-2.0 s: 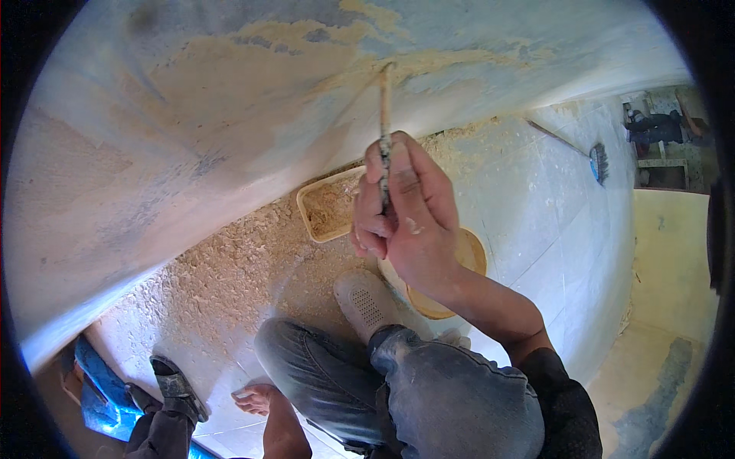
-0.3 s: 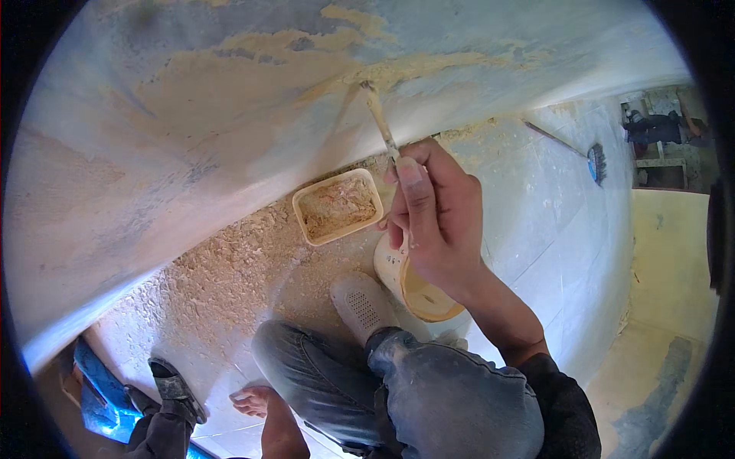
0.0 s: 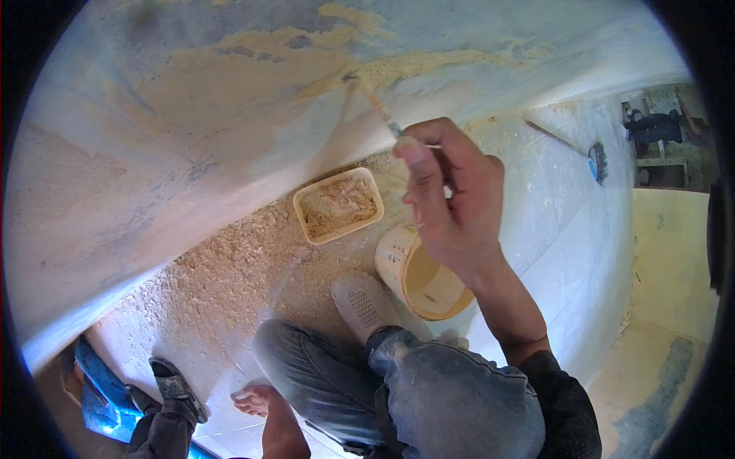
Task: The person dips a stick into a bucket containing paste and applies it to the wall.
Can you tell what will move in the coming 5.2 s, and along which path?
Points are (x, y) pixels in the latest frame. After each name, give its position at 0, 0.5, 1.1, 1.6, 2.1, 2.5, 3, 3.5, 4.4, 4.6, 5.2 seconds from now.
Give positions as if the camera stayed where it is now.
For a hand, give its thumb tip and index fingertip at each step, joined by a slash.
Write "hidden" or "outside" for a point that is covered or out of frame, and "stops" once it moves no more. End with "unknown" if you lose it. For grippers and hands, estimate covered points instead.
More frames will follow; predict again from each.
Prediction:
thin paste-covered paintbrush: (393, 126) (393, 127) (382, 135) (435, 121) (431, 125) (428, 124) (435, 129) (389, 134) (354, 131) (347, 139) (424, 134)
right hand: (407, 144)/(402, 153) (415, 143)/(413, 147) (404, 155)/(402, 152) (452, 140)/(446, 133) (452, 142)/(450, 140) (448, 136)/(445, 143) (450, 146)/(453, 152) (383, 159)/(391, 145) (333, 142)/(356, 148) (326, 150)/(349, 158) (425, 161)/(394, 135)

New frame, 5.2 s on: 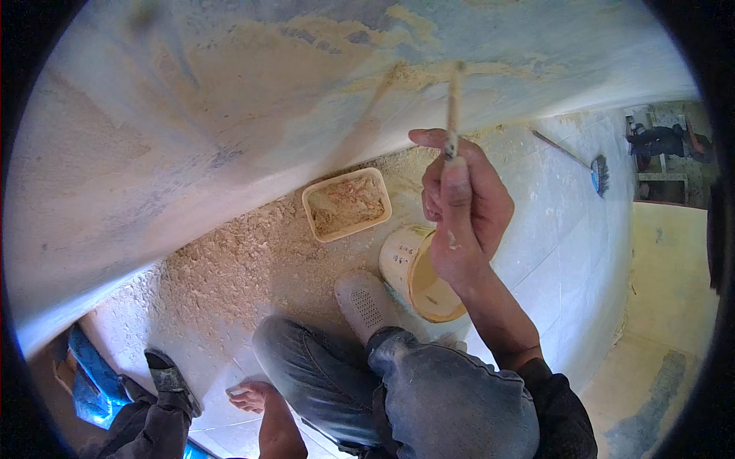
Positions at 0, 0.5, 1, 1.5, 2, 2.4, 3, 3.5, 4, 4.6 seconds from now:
thin paste-covered paintbrush: (451, 140) (419, 150) (429, 145) (420, 146) (400, 153) (418, 147) (417, 151) (459, 117) (481, 132) (463, 122)
right hand: (451, 166)/(421, 138) (426, 173)/(402, 149) (436, 173)/(406, 147) (430, 170)/(399, 148) (420, 176)/(390, 154) (429, 172)/(414, 144) (444, 173)/(429, 147) (493, 133)/(496, 125) (515, 156)/(519, 145) (505, 149)/(502, 132)

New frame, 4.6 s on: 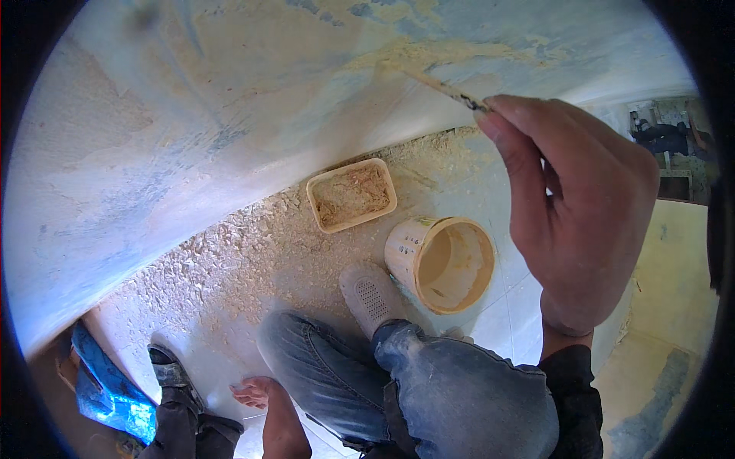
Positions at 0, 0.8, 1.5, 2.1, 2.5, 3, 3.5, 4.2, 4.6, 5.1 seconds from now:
thin paste-covered paintbrush: (466, 101) (456, 100) (452, 133) (399, 138) (363, 149) (369, 145) (376, 147) (376, 145) (405, 137) (409, 142)
right hand: (507, 125)/(504, 110) (506, 123)/(504, 110) (450, 157)/(446, 130) (388, 162)/(384, 145) (356, 181)/(350, 161) (365, 166)/(354, 150) (372, 165)/(361, 151) (386, 170)/(356, 160) (415, 156)/(385, 151) (409, 170)/(392, 158)

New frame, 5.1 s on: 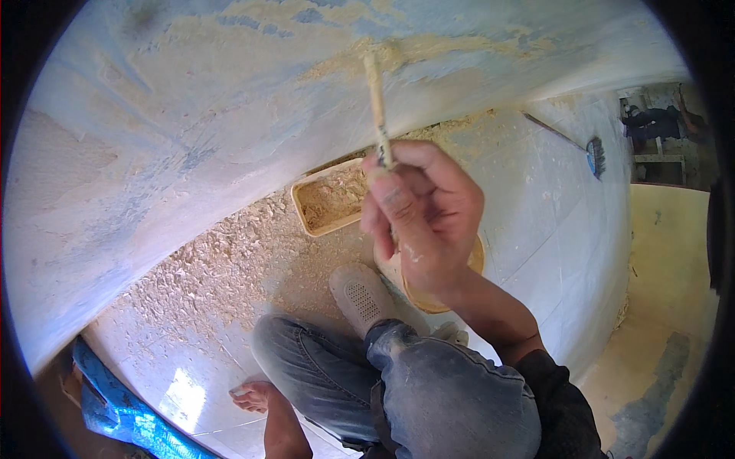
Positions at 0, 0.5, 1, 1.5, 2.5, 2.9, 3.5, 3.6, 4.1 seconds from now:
thin paste-covered paintbrush: (384, 147) (407, 129) (410, 121) (410, 131) (402, 146) (379, 154) (351, 146) (363, 153) (417, 132)
right hand: (384, 177)/(366, 164) (412, 147)/(414, 130) (413, 139)/(418, 120) (417, 148)/(422, 127) (387, 169)/(375, 165) (369, 176)/(367, 166) (362, 167)/(363, 169) (369, 170)/(368, 172) (423, 152)/(421, 146)

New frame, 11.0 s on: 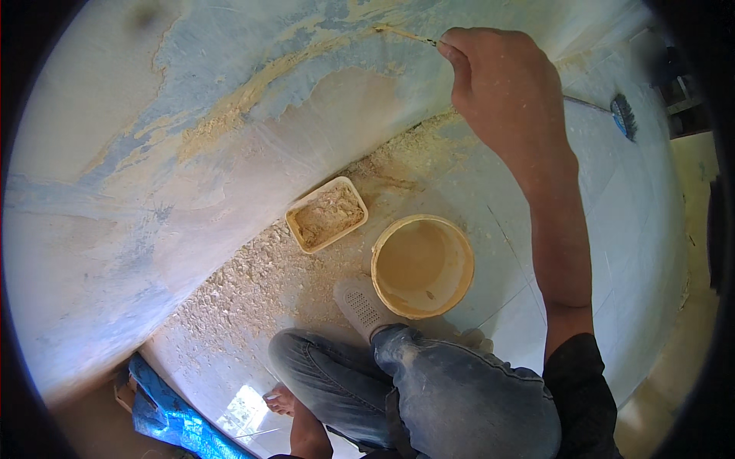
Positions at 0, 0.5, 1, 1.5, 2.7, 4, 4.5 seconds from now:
thin paste-covered paintbrush: (427, 41) (425, 26) (416, 13) (413, 7) (433, 54) (371, 65) (375, 67)
right hand: (457, 51)/(456, 48) (475, 34)/(478, 39) outside outside (452, 62)/(452, 53) (386, 83)/(377, 84) (381, 90)/(369, 94)

